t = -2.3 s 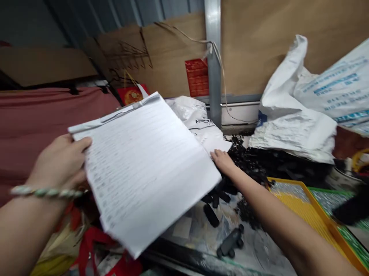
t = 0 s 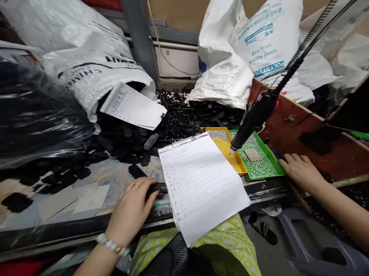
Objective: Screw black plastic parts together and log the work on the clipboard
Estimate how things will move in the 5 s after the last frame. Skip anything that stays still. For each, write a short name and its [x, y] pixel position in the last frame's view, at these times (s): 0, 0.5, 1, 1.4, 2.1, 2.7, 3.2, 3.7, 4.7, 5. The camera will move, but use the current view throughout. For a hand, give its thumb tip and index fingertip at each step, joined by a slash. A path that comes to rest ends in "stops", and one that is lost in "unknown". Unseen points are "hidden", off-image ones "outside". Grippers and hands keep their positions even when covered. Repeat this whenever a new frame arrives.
black oblong plastic assembly with knobs: [157, 189] [157, 189] [127, 177] [106, 216] [50, 247] [118, 205] [166, 188] [165, 186] [122, 192] [199, 190]
blue pen: hidden hidden hidden [192, 159] [180, 145] stops
small black plastic cap: hidden hidden hidden hidden hidden [128, 188] [177, 179] [180, 169] stops
black electric screwdriver: [254, 119] [254, 119] [254, 119] [254, 119] [254, 119] [254, 119] [254, 119] [254, 119] [248, 116] [247, 116]
left hand: [158, 191]/[158, 183] [153, 195]/[155, 188] [121, 186]/[126, 183] [102, 217]/[111, 203] [58, 240]/[59, 226] [122, 203]/[119, 191] [170, 192]/[165, 173] [168, 191]/[164, 174] [126, 185]/[120, 177] [199, 184]/[195, 176]

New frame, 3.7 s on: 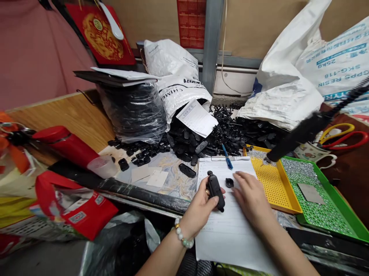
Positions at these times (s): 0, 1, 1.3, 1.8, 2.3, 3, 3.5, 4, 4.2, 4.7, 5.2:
black oblong plastic assembly with knobs: [215, 190] [183, 181] [246, 208] [258, 191] [256, 191] [257, 189] [258, 190] [259, 191] [259, 191] [260, 193] [249, 181]
black electric screwdriver: [297, 136] [313, 144] [318, 146] [290, 135] [282, 135] [281, 136] [341, 149] [338, 151] [335, 150] [319, 156] [304, 129]
left hand: [219, 196]/[214, 178] [188, 177]/[182, 169] [248, 202]/[242, 192] [264, 184]/[252, 178] [260, 183]/[253, 179] [260, 183]/[253, 178] [264, 186]/[254, 179] [266, 188]/[256, 179] [266, 187]/[257, 179] [267, 186]/[261, 180] [253, 177]/[246, 171]

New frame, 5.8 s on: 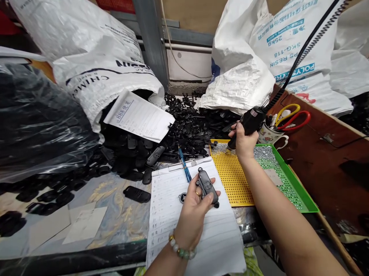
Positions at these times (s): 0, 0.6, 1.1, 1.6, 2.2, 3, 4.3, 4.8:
black electric screwdriver: [247, 126] [245, 127] [268, 122] [262, 144] [247, 148] [252, 125] [271, 148] [263, 156]
right hand: [238, 123]/[236, 125] [236, 125]/[233, 129] [257, 119]/[251, 117] [231, 157]/[224, 138] [217, 163]/[215, 149] [243, 120]/[240, 120] [260, 146]/[243, 140] [246, 159]/[232, 149]

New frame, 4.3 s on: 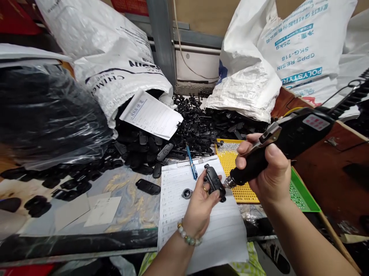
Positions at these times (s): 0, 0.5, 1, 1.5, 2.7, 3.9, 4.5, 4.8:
black oblong plastic assembly with knobs: [215, 182] [215, 182] [214, 182] [214, 183] [209, 197] [203, 207] [227, 227] [227, 221]
black electric screwdriver: [280, 146] [274, 155] [279, 182] [281, 200] outside [362, 228] [325, 178] [325, 178]
left hand: [220, 188]/[207, 169] [217, 188]/[206, 170] [217, 185]/[207, 171] [222, 189]/[211, 170] [206, 200]/[207, 188] [201, 223]/[192, 185] [214, 238]/[230, 203] [220, 231]/[208, 195]
right hand: [270, 144]/[254, 138] [257, 155]/[244, 146] [249, 189]/[240, 164] [248, 203]/[234, 176] outside/[306, 157] [344, 205]/[300, 174] [238, 232]/[232, 218] [239, 233]/[241, 224]

